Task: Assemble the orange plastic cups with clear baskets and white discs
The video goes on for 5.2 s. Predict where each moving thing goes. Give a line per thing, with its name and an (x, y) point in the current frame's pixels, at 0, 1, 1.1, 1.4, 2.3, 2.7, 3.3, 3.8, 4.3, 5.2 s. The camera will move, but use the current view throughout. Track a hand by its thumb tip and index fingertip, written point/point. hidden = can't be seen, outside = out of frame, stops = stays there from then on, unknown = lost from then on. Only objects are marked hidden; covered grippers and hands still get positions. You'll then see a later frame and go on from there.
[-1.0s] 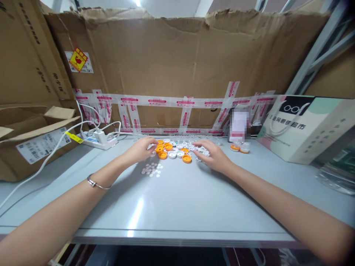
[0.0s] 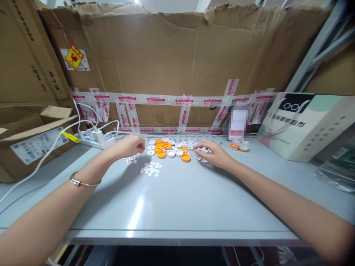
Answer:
white round plastic cup: (150, 152) (150, 152) (150, 152) (150, 152) (150, 152) (150, 152) (150, 152) (157, 151) (184, 176) (179, 176)
left hand: (143, 150)/(144, 153) (186, 178)/(188, 176) (184, 171)/(185, 171) (158, 149)/(160, 150) (165, 156)/(162, 157) (167, 152)/(164, 155) (151, 150)/(151, 149) (160, 156)/(158, 151) (185, 184)/(188, 175) (180, 182)/(181, 174)
right hand: (196, 151)/(193, 150) (201, 148)/(201, 150) (201, 148)/(200, 150) (194, 156)/(196, 159) (194, 156)/(192, 158) (194, 156)/(192, 157) (194, 156)/(192, 157) (194, 156)/(193, 157) (195, 155)/(193, 157) (195, 167)/(193, 168)

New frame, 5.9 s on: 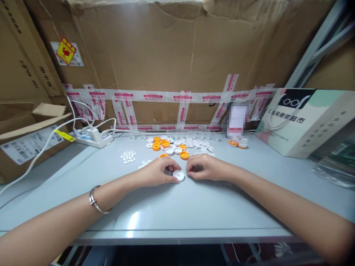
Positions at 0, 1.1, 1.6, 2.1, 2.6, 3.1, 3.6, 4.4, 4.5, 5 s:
left hand: (179, 182)/(181, 172) (181, 181)/(181, 172) (181, 182)/(181, 173) (181, 182)/(181, 172) (176, 178)/(179, 169) (173, 177)/(182, 178) (174, 178)/(181, 180) (168, 165)/(173, 166) (152, 151)/(155, 152) (141, 163)/(146, 162)
right hand: (189, 174)/(187, 176) (181, 173)/(179, 170) (180, 175)/(180, 174) (180, 176)/(182, 175) (189, 172)/(187, 170) (188, 179)/(183, 177) (187, 180)/(182, 180) (188, 178)/(183, 171) (186, 180)/(181, 167) (181, 180)/(179, 169)

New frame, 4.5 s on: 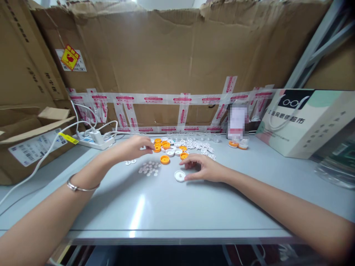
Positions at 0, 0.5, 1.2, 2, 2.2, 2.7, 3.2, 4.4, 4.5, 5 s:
left hand: (153, 153)/(155, 154) (142, 164)/(146, 164) (141, 164)/(146, 165) (175, 171)/(181, 171) (177, 172)/(180, 172) (172, 171)/(176, 174) (165, 158)/(167, 160) (158, 164)/(160, 164) stops

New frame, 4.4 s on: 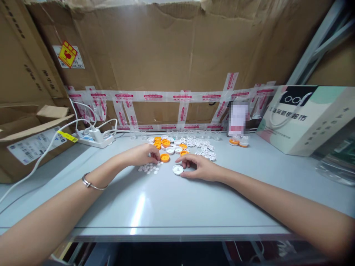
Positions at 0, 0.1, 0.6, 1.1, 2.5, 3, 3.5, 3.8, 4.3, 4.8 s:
right hand: (182, 175)/(176, 164) (181, 174)/(176, 164) (179, 175)/(176, 163) (183, 160)/(180, 156) (184, 170)/(180, 171) stops

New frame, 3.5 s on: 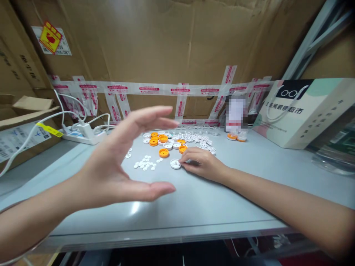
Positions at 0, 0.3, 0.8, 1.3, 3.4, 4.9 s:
left hand: (174, 186)/(172, 120) (172, 173)/(173, 150) (177, 169)/(178, 162) (176, 168)/(177, 160) unknown

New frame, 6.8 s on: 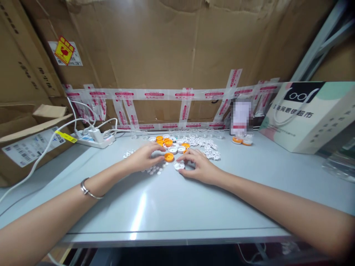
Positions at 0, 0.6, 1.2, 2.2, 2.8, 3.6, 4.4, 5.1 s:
orange plastic cup: (169, 157) (172, 148) (179, 156) (179, 164) (178, 166) (181, 166) stops
left hand: (165, 158)/(167, 153) (173, 145)/(175, 146) (179, 156)/(181, 151) (179, 168)/(184, 159) (176, 168)/(188, 167) (160, 147)/(163, 145) (133, 148)/(136, 149) (151, 155)/(152, 160)
right hand: (180, 171)/(177, 163) (181, 172)/(179, 163) (180, 171)/(180, 164) (182, 172)/(179, 165) (182, 172)/(181, 169) (182, 173)/(179, 164) (181, 173)/(178, 166) (204, 146)/(204, 148)

